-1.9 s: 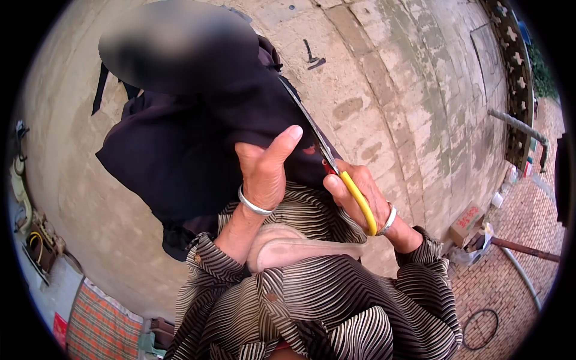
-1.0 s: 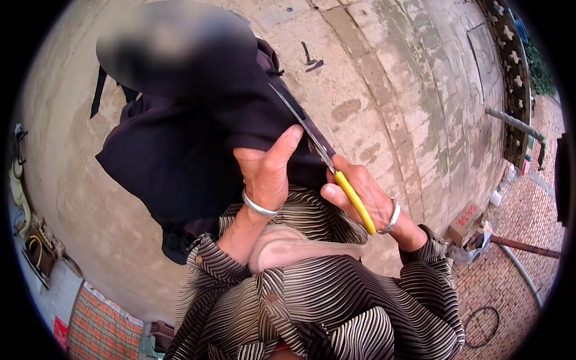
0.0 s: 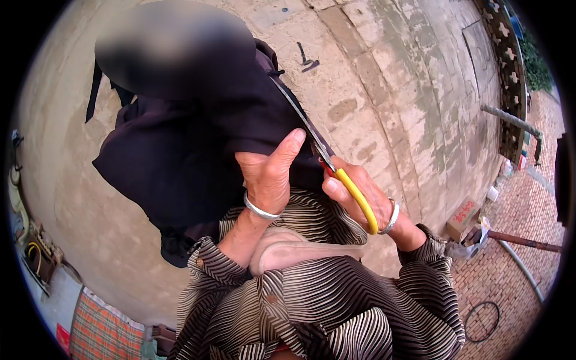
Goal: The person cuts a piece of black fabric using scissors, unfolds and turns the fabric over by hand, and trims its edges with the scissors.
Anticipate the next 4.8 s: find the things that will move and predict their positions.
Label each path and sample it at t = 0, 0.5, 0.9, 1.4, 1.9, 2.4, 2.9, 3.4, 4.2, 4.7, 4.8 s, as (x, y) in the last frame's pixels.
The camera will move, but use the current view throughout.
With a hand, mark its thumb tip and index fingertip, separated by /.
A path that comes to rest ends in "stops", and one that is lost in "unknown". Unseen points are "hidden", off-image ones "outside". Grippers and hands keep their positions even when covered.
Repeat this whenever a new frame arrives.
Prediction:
scissors with yellow and red handles: (327, 159) (327, 165) (325, 174) (326, 171) (320, 163) (323, 163) (324, 165) (322, 162) stops
left hand: (300, 132)/(286, 118) (271, 125)/(271, 109) (284, 113)/(273, 96) (289, 118)/(267, 93) (291, 123)/(266, 94) (290, 120)/(274, 98) (294, 125)/(271, 93) (294, 121)/(273, 96) (290, 122)/(269, 91) (284, 103)/(273, 88) (284, 105)/(270, 89)
right hand: (315, 185)/(337, 184) (319, 190)/(340, 191) (315, 198)/(336, 197) (319, 215)/(328, 200) (310, 202)/(325, 190) (314, 204)/(327, 190) (311, 194)/(330, 188) (312, 197)/(325, 189) (309, 177)/(329, 192) (310, 197)/(322, 190) (310, 199)/(321, 189)

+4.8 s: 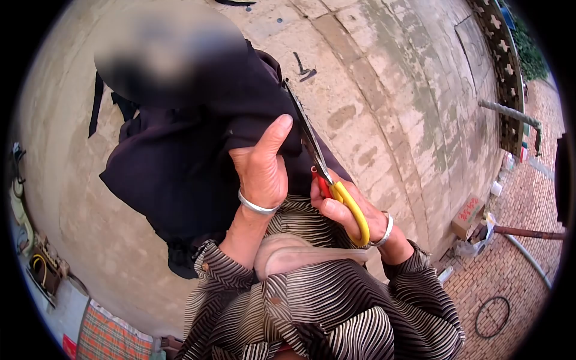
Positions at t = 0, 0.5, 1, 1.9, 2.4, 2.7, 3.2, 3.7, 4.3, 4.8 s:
scissors with yellow and red handles: (322, 169) (320, 165) (320, 163) (318, 159) (317, 158) (316, 157) (314, 153) stops
left hand: (283, 119)/(269, 104) (290, 127)/(268, 98) (290, 125)/(274, 104) (284, 126)/(274, 106) (288, 130)/(277, 110) (289, 133)/(271, 106) (281, 129)/(271, 110) (289, 136)/(271, 108) stops
right hand: (312, 208)/(322, 197) (307, 198)/(323, 189) (309, 196)/(326, 189) (309, 196)/(321, 190) (304, 186)/(325, 183) (303, 186)/(323, 185) (302, 181)/(322, 184) (301, 193)/(316, 187) (300, 175)/(318, 184) (301, 178)/(311, 182)

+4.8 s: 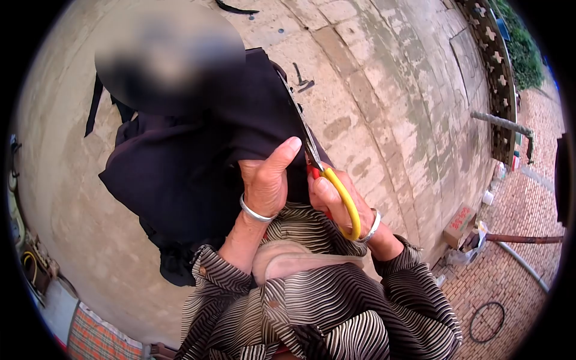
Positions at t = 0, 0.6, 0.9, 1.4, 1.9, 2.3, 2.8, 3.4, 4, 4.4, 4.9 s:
scissors with yellow and red handles: (315, 158) (313, 157) (316, 158) (319, 157) (357, 138) (368, 128) (346, 79) (356, 70) (318, 46) (324, 41) hidden
large piece of black fabric: (212, 139) (212, 137) (213, 137) (214, 137) (219, 142) (208, 163) (204, 172) (233, 166) (228, 161) (223, 155) (214, 146)
left hand: (295, 144)/(279, 118) (294, 142)/(278, 116) (295, 143)/(282, 121) (298, 144)/(282, 116) (298, 141)/(294, 126) (309, 151)/(315, 156) (291, 198)/(290, 194) (144, 166)/(127, 148) (132, 155)/(129, 150) (151, 165)/(143, 152) (240, 188)/(252, 177)
right hand: (306, 184)/(313, 189) (305, 188)/(313, 191) (306, 192)/(310, 191) (313, 174)/(315, 193) (350, 158)/(350, 168) (336, 158)/(350, 149) (315, 123)/(327, 112) (336, 90)/(345, 88) (294, 75)/(308, 64) (303, 60)/(319, 58) (311, 133)/(321, 135)

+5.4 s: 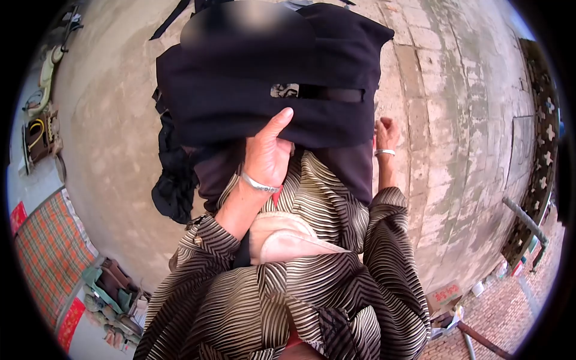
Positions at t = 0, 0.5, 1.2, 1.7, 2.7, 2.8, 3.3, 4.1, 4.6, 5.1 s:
left hand: (288, 118)/(291, 109) (287, 113)/(283, 101) (285, 115)/(281, 103) (285, 117)/(279, 103) (282, 116)/(278, 100) (284, 117)/(279, 101) (286, 117)/(280, 101) (296, 116)/(298, 107) (301, 122)/(306, 114) (301, 123)/(310, 116)
right hand: (377, 121)/(380, 121) (312, 118)/(314, 111) (291, 104)/(296, 99) (331, 86)/(334, 83) (297, 105)/(297, 100) (300, 102)/(298, 100) (438, 100)/(440, 91) (318, 110)/(318, 103) (365, 99)/(368, 98) (333, 107)/(336, 103)

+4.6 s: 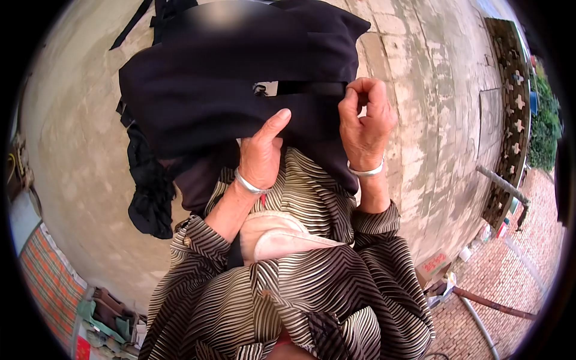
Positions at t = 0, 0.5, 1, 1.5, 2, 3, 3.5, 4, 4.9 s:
large piece of black fabric: (245, 76) (247, 76) (248, 76) (247, 77) (247, 77) (250, 78) (261, 77) (260, 77) (266, 81)
left hand: (284, 119)/(288, 110) (284, 120)/(292, 112) (277, 123)/(288, 112) (288, 135)/(290, 115) (277, 122)/(289, 113) (294, 137)/(284, 106) (285, 112)/(300, 99) (272, 118)/(285, 109) (248, 117)/(261, 112)
right hand: (350, 91)/(354, 90) (319, 101)/(323, 97) (317, 98)/(319, 96) (343, 88)/(346, 88) (317, 101)/(319, 96) (441, 113)/(441, 110) (356, 112)/(366, 101) (368, 110)/(371, 112) (329, 133)/(339, 133)

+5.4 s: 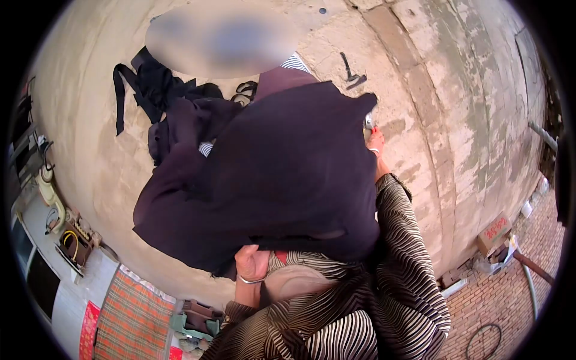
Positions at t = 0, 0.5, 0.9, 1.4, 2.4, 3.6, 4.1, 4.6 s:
scissors with yellow and red handles: (369, 123) (371, 115) (386, 148) (386, 313) (363, 343) outside outside outside
large piece of black fabric: (265, 184) (267, 195) (258, 201) (247, 245) (243, 248) (236, 240) (244, 268) (245, 274)
left hand: (253, 247)/(252, 216) (256, 250)/(256, 223) (243, 258)/(247, 225) (278, 265)/(287, 245) (273, 270)/(283, 258) (242, 237)/(255, 230) (291, 261)/(294, 264) (283, 265)/(282, 273)
right hand: (362, 141)/(375, 130) (360, 136)/(368, 139) (376, 139)/(378, 139) (388, 209)/(388, 197) (376, 235)/(380, 235) (364, 313)/(367, 284) (365, 313)/(362, 303) (361, 309)/(360, 301)

